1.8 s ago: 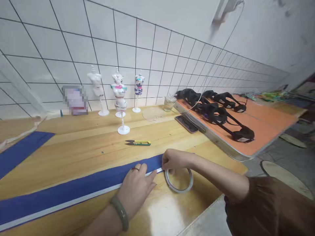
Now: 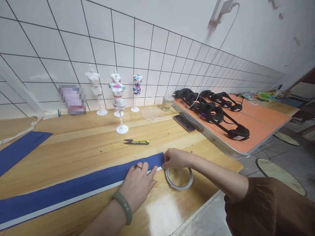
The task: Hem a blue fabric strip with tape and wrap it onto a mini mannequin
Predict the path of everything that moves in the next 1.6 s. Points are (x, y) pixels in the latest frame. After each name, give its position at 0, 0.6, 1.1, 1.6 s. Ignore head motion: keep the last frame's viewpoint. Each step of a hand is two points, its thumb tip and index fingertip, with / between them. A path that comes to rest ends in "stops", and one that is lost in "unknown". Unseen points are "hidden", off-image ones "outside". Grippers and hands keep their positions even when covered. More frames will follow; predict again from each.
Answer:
white tape roll: (179, 176) (182, 171) (183, 170) (183, 169)
left hand: (155, 180)/(156, 167) (162, 186)/(160, 168) (167, 185)/(165, 166) (171, 185)/(167, 165)
right hand: (163, 167)/(168, 167) (167, 163)/(171, 163) (168, 161)/(172, 160) (167, 159)/(172, 159)

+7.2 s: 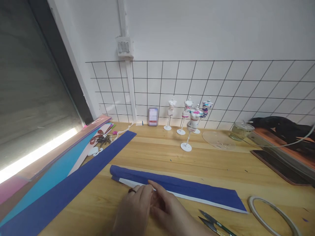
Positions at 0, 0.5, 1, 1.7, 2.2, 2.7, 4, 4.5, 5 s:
blue fabric strip: (175, 186) (175, 184) (172, 183) (171, 182) (166, 180) (161, 179) hidden (158, 181) (167, 182)
white tape backing strip: (178, 195) (184, 197) (170, 184) (201, 187) (230, 196) (256, 205) (251, 213) (237, 197) (237, 197)
left hand: (145, 193)/(150, 202) (156, 202)/(163, 196) (117, 192)/(118, 185) (140, 186)/(141, 177) (154, 188)/(156, 182) (169, 191)/(169, 182) unknown
right hand: (153, 209)/(148, 182) (150, 194)/(148, 191) (184, 184)/(181, 183) (248, 192)/(242, 188) outside outside (257, 192)/(256, 197) (269, 215)/(274, 226) (251, 190)/(250, 198)

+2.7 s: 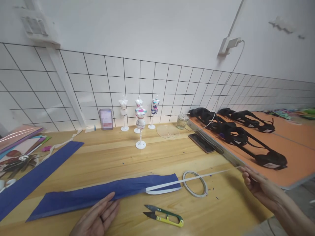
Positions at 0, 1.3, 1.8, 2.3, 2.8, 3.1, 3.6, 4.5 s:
blue fabric strip: (112, 190) hidden (109, 193) (119, 190) (122, 190) (119, 188) (112, 188) (109, 188)
white tape backing strip: (190, 179) (178, 191) (168, 182) (168, 182) (168, 182) (168, 182) (153, 181) (171, 177)
right hand: (247, 168)/(244, 168) (186, 170)/(187, 173) (194, 184)/(197, 191) (181, 170)/(183, 176) (174, 167)/(171, 164) (173, 166)/(170, 163) (162, 178)/(157, 172) (188, 176)/(182, 173)

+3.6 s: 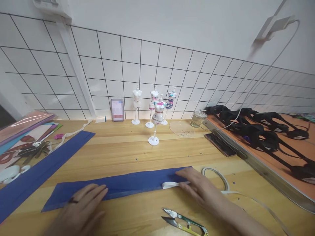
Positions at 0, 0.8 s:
white tape backing strip: (175, 185) (192, 181)
left hand: (98, 212)/(105, 191) (110, 213)/(113, 189)
right hand: (183, 182)/(176, 174) (211, 182)/(203, 177)

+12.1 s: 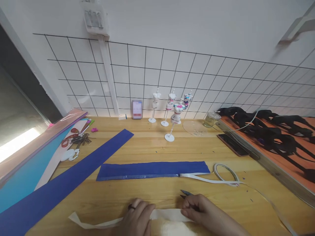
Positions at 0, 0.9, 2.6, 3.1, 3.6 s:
yellow-green thread snips: (187, 195) (187, 195) (249, 170) (254, 177) (254, 177)
cream ribbon: (160, 214) (166, 215) hidden (150, 214) (154, 219)
right hand: (181, 210)/(186, 217) (191, 213)/(196, 222) (247, 168)/(246, 167) (146, 232)/(142, 222) (162, 208)/(170, 222)

